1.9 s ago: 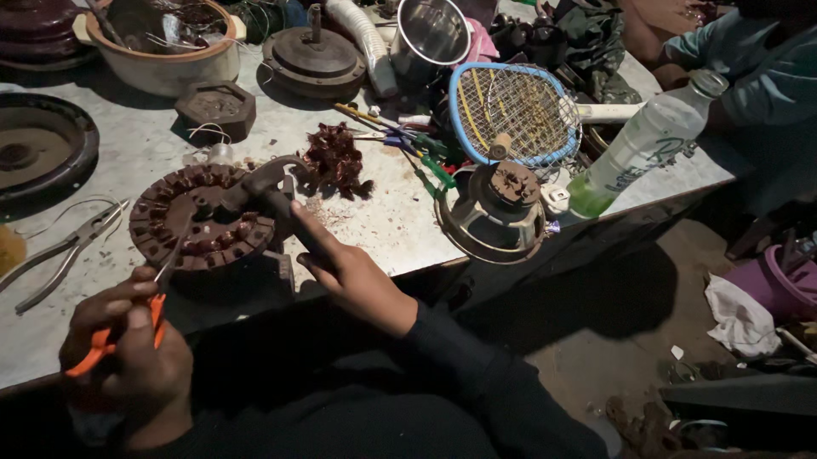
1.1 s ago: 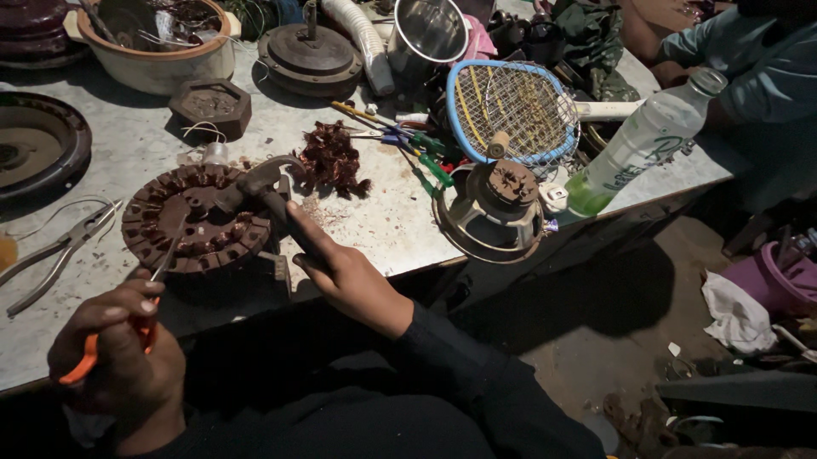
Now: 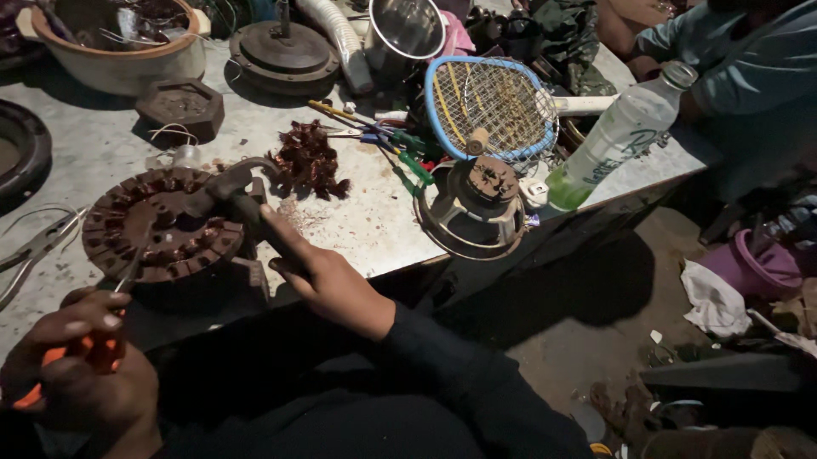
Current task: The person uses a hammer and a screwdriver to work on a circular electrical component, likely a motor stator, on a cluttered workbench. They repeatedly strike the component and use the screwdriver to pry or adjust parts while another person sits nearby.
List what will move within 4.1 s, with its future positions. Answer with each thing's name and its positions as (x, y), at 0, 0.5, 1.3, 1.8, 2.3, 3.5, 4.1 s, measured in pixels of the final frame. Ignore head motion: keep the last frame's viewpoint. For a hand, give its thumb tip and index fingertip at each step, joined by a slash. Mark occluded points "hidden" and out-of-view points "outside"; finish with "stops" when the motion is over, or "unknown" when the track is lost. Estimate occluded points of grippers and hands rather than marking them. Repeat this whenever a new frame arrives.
claw hammer with dark handle: (253, 214) (252, 215) (260, 221) (301, 204) (290, 210) stops
right hand: (276, 273)/(268, 206) (273, 272)/(267, 206) (277, 270)/(275, 212) (305, 248)/(314, 199) (298, 258)/(304, 208) (300, 251)/(307, 200) (297, 252)/(304, 201)

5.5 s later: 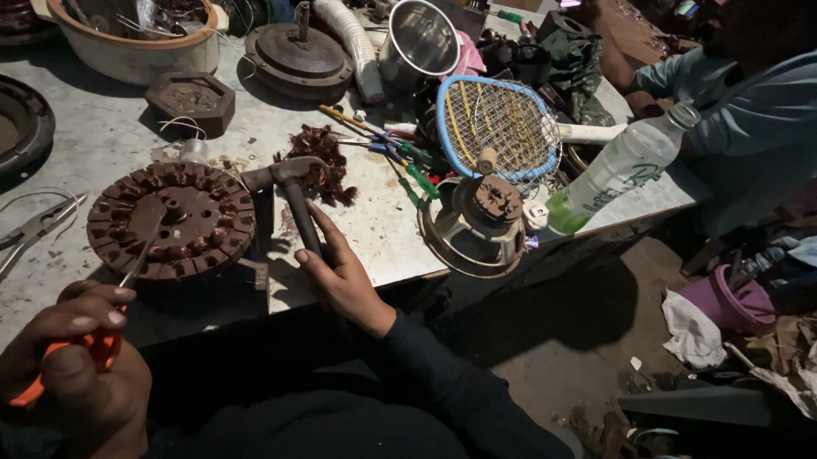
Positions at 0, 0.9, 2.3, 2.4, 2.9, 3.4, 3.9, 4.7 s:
claw hammer with dark handle: (300, 210) (297, 211) (300, 211) (299, 210) (299, 210) (299, 210) (298, 210) (217, 232)
orange-handled scissors: (102, 331) (98, 333) (101, 331) (101, 330) (98, 332) (97, 333) (84, 325) (99, 330)
left hand: (71, 348)/(97, 336) (66, 349)/(92, 338) (72, 347)/(97, 338) (75, 348)/(96, 338) (69, 350)/(93, 338) (64, 353)/(88, 339) (72, 340)/(93, 315) (79, 323)/(99, 312)
right hand: (303, 256)/(311, 205) (297, 259)/(308, 207) (300, 256)/(309, 206) (301, 256)/(309, 206) (299, 256)/(309, 206) (298, 256)/(307, 206) (298, 246)/(310, 203) (268, 285)/(238, 227)

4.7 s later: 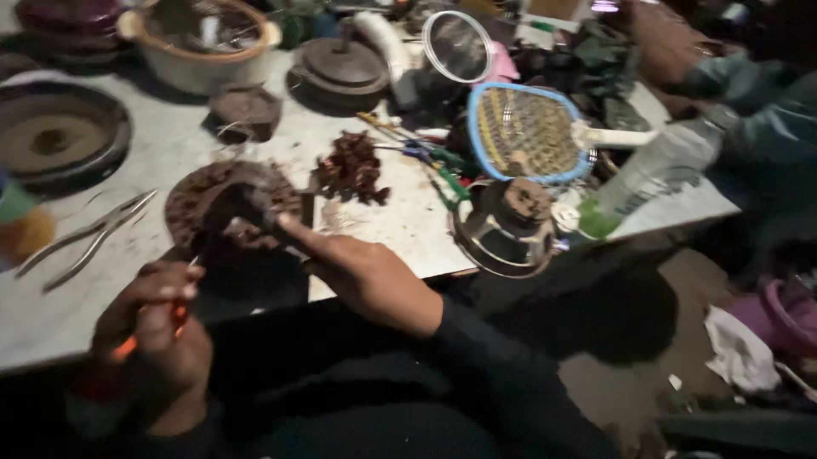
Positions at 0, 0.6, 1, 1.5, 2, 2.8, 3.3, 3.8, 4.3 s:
claw hammer with dark handle: (271, 223) (300, 195) (284, 197) (257, 228) (250, 228) (277, 201) (260, 215) (253, 211) (303, 217)
orange-handled scissors: (172, 306) (174, 307) (171, 297) (164, 309) (159, 300) (159, 293) (164, 302) (157, 308) (142, 299)
left hand: (157, 299)/(172, 291) (159, 303)/(179, 291) (157, 304)/(178, 292) (141, 302)/(169, 289) (136, 299)/(163, 277) (149, 296)/(172, 280) (152, 301)/(179, 287) (153, 311)/(170, 290) (136, 315)/(142, 297)
right hand: (314, 273)/(289, 219) (325, 262)/(318, 204) (324, 260)/(307, 203) (310, 286)/(271, 231) (305, 283)/(267, 228) (314, 256)/(288, 197) (306, 268)/(267, 215) (307, 261)/(270, 206) (324, 262)/(316, 202)

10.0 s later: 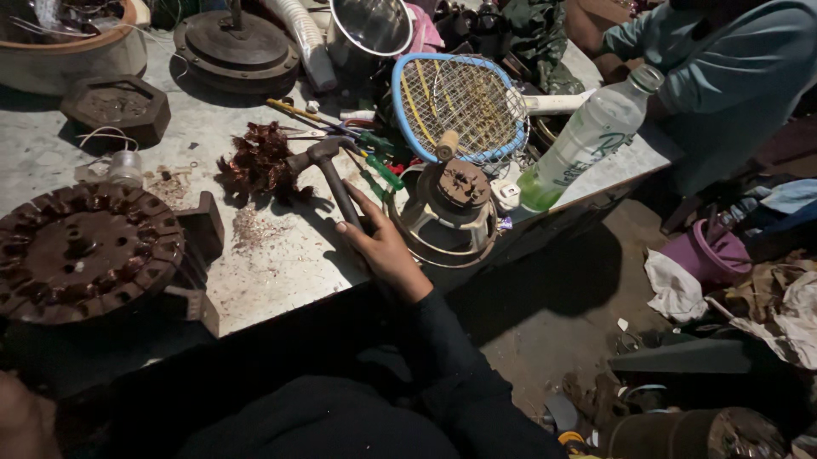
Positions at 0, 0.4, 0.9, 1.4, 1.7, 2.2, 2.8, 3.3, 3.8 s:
claw hammer with dark handle: (337, 189) (340, 188) (343, 192) (352, 191) (352, 196) (345, 196) stops
orange-handled scissors: hidden outside outside (39, 435) (64, 419) (62, 413) (63, 392) (26, 427) (50, 429)
right hand: (337, 231)/(345, 188) (339, 226)/(350, 193) (344, 231)/(351, 189) (350, 233)/(356, 193) (352, 236)/(360, 197) (346, 235)/(353, 191) (347, 234)/(355, 190) (344, 226)/(350, 187) (344, 230)/(347, 187)

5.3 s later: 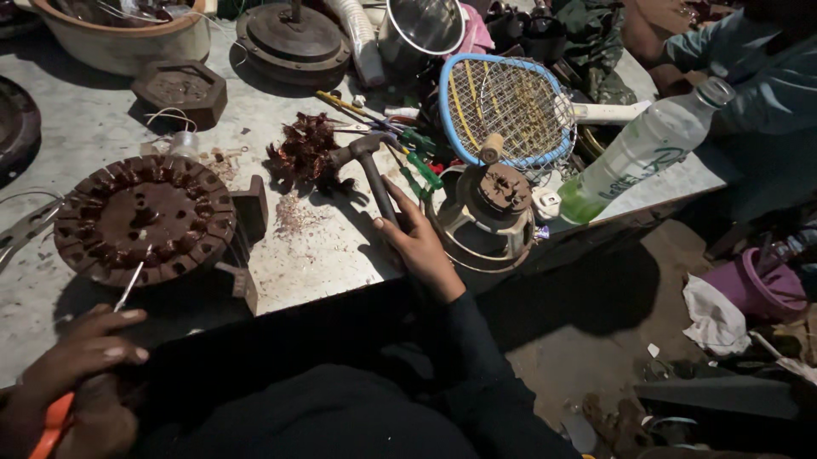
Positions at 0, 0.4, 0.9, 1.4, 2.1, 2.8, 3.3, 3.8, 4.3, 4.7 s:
orange-handled scissors: (89, 360) (156, 341) (106, 353) (104, 336) (80, 330) (93, 325) (102, 323) (84, 324) (92, 329) (108, 332)
left hand: (116, 377)/(139, 345) (174, 367)/(202, 330) (133, 356)/(140, 341) (115, 359)/(97, 335) (97, 336)/(69, 320) (91, 361)/(94, 320) (100, 364)/(109, 326) (88, 365)/(87, 342) (103, 369)/(88, 354) (118, 384)/(116, 343)

